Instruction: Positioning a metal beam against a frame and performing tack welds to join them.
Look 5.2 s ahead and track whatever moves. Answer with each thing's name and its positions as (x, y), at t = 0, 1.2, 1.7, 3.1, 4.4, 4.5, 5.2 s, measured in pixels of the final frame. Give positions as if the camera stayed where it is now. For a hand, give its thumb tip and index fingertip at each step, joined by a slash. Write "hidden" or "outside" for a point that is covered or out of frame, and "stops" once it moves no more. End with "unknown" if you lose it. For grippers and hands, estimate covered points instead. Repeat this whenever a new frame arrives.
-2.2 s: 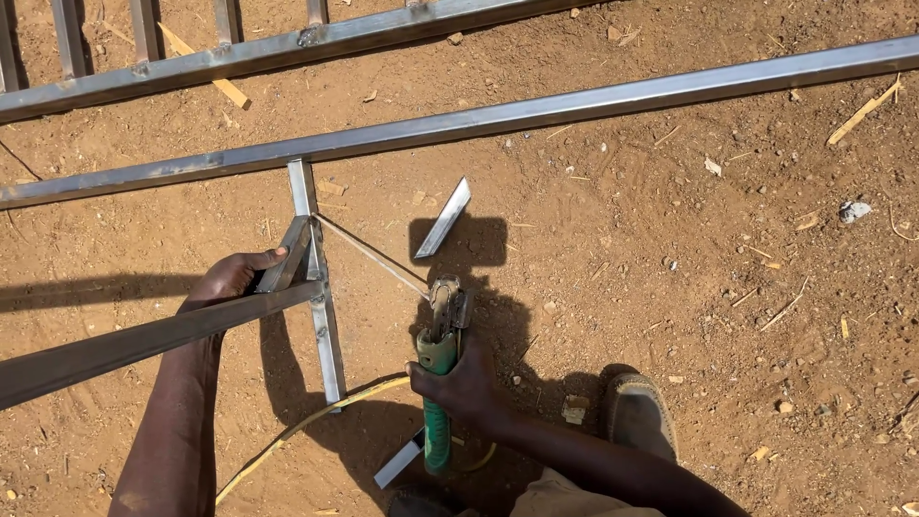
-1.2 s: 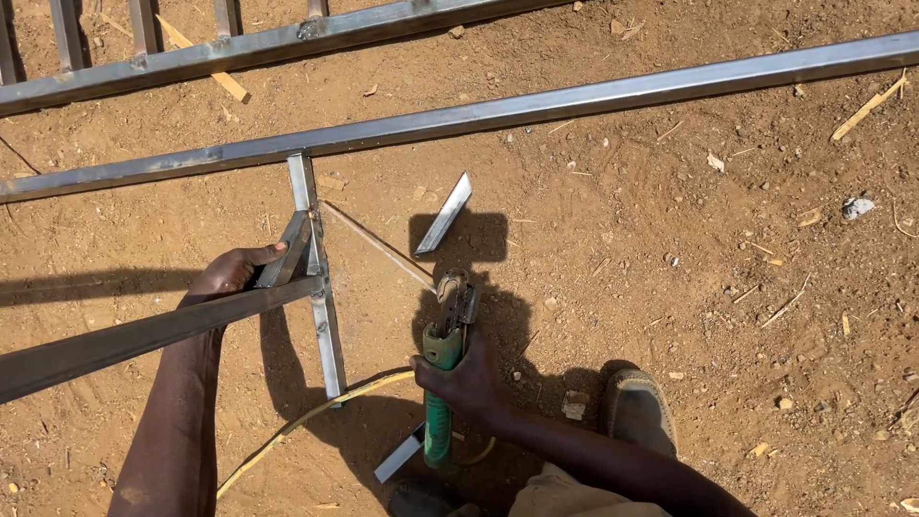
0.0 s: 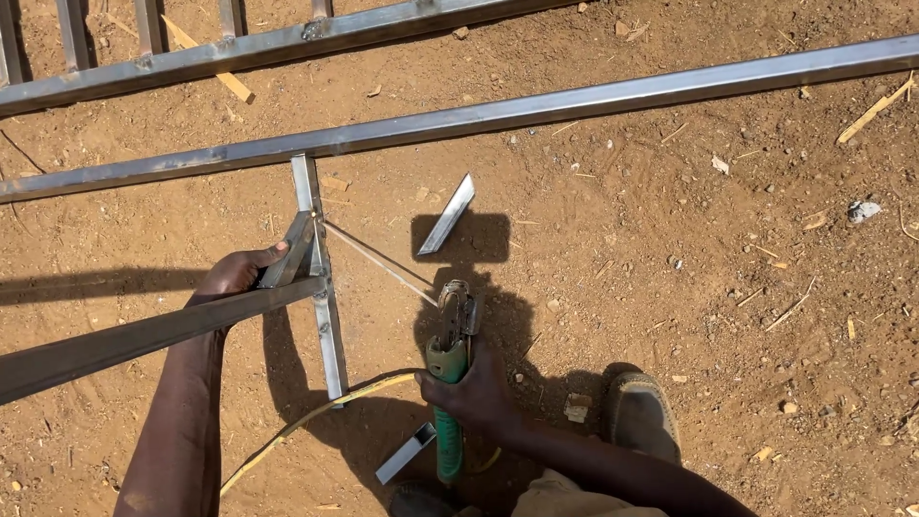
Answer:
green welding electrode holder with rod: (448, 365) (443, 360) (447, 359) (439, 354) (549, 333) stops
left hand: (279, 249)/(290, 254) (281, 246)/(290, 261) (282, 244)/(290, 260) (276, 251)/(287, 253) (299, 270)/(287, 269) stops
right hand: (422, 371)/(436, 343) (415, 372)/(437, 344) (416, 369)/(439, 337) (410, 364)/(432, 340) (523, 345)/(532, 322) (522, 344)/(533, 319) (521, 348)/(535, 312)

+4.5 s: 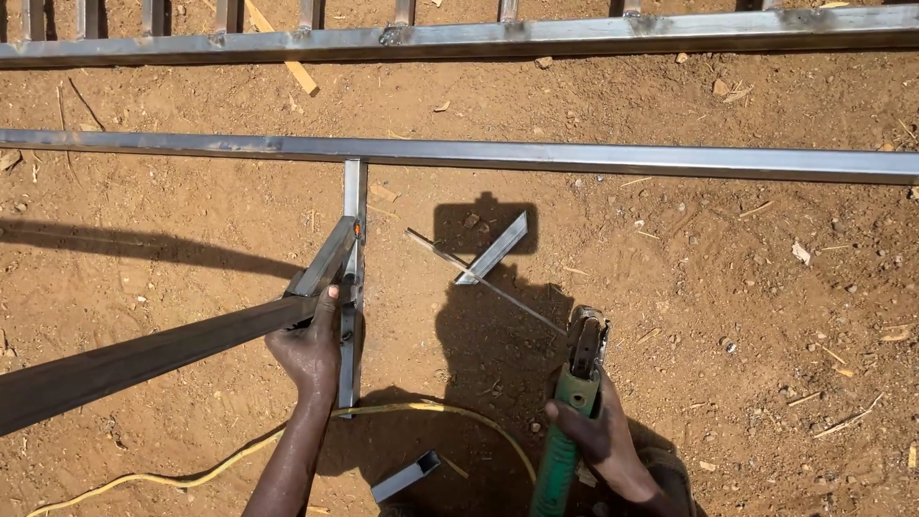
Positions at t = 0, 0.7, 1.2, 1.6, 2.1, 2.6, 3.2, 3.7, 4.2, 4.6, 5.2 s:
green welding electrode holder with rod: (576, 398) (572, 397) (548, 445) (537, 448) (518, 451) (503, 457) (500, 462) (504, 463) (500, 460) stops
left hand: (333, 287)/(322, 282) (329, 287)/(320, 287) (319, 303)/(307, 302) (318, 317)/(301, 313) (17, 372)/(50, 334) (8, 353)/(53, 357) outside/(55, 355) stops
right hand: (549, 406)/(562, 374) (548, 410)/(565, 367) (518, 469)/(554, 424) (505, 474)/(528, 429) (482, 473)/(501, 436) (467, 481)/(485, 459) (465, 483)/(485, 449) (466, 484)/(486, 442) (467, 483)/(483, 465) stops

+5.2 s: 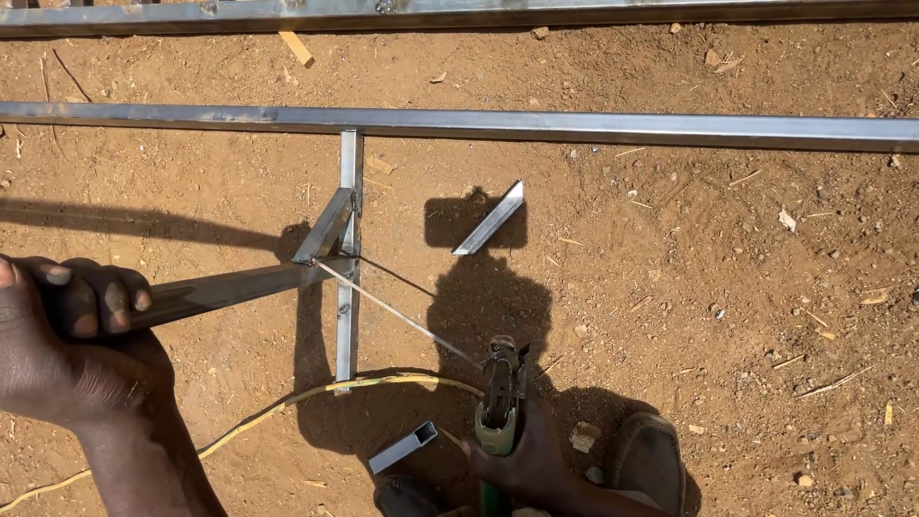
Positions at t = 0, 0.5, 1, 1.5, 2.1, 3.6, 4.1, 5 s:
left hand: (11, 270)/(60, 293) (40, 277)/(63, 315) (39, 278)/(60, 291) (41, 279)/(60, 296) (40, 280)/(58, 292) (41, 289)/(57, 293) (43, 286)/(56, 303) (44, 286)/(58, 302)

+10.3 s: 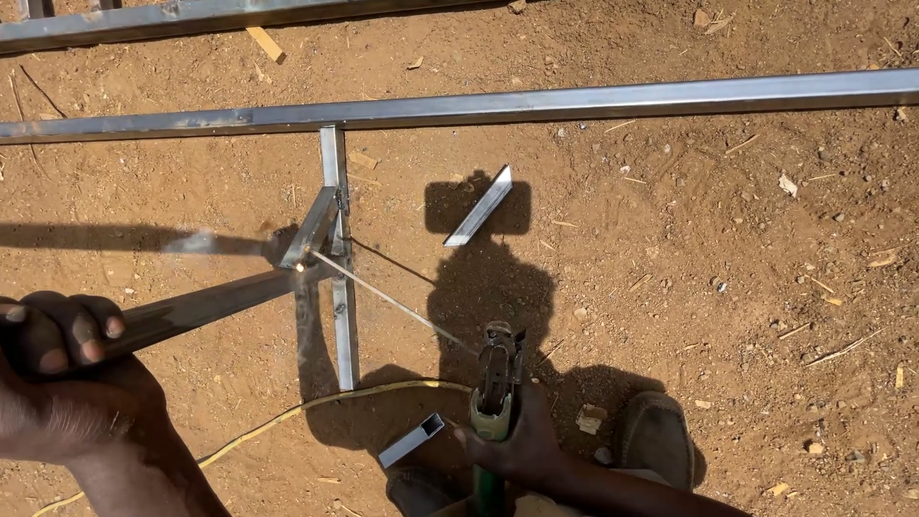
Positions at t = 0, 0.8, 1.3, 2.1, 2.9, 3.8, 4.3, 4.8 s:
green welding electrode holder with rod: (492, 409) (483, 413) (486, 411) (491, 408) (471, 350) (472, 346) stops
left hand: (0, 333)/(21, 337) (4, 330)/(23, 341) (2, 333)/(23, 335) (2, 339)/(30, 353) (28, 341)/(45, 372) (15, 351)/(46, 375) (29, 345)/(41, 374) (23, 363)/(47, 378)
right hand: (456, 431)/(475, 406) (449, 438)/(470, 405) (450, 433)/(474, 395) (452, 430)/(470, 405) (441, 343)/(463, 334) (441, 341)/(456, 338) (438, 339)/(456, 341) (436, 339)/(453, 327)

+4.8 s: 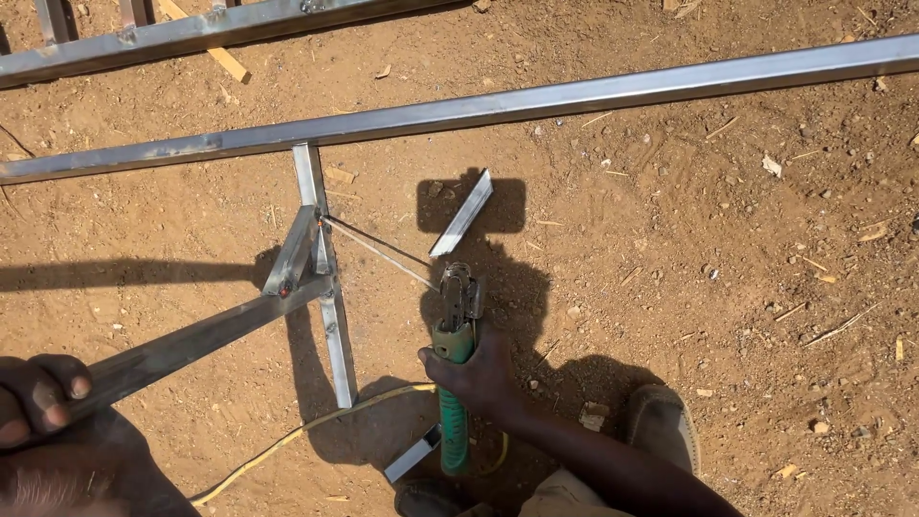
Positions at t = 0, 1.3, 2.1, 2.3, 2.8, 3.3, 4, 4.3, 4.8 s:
left hand: outside/(11, 437) outside/(6, 440) outside outside outside outside/(3, 438) outside outside/(2, 436) outside

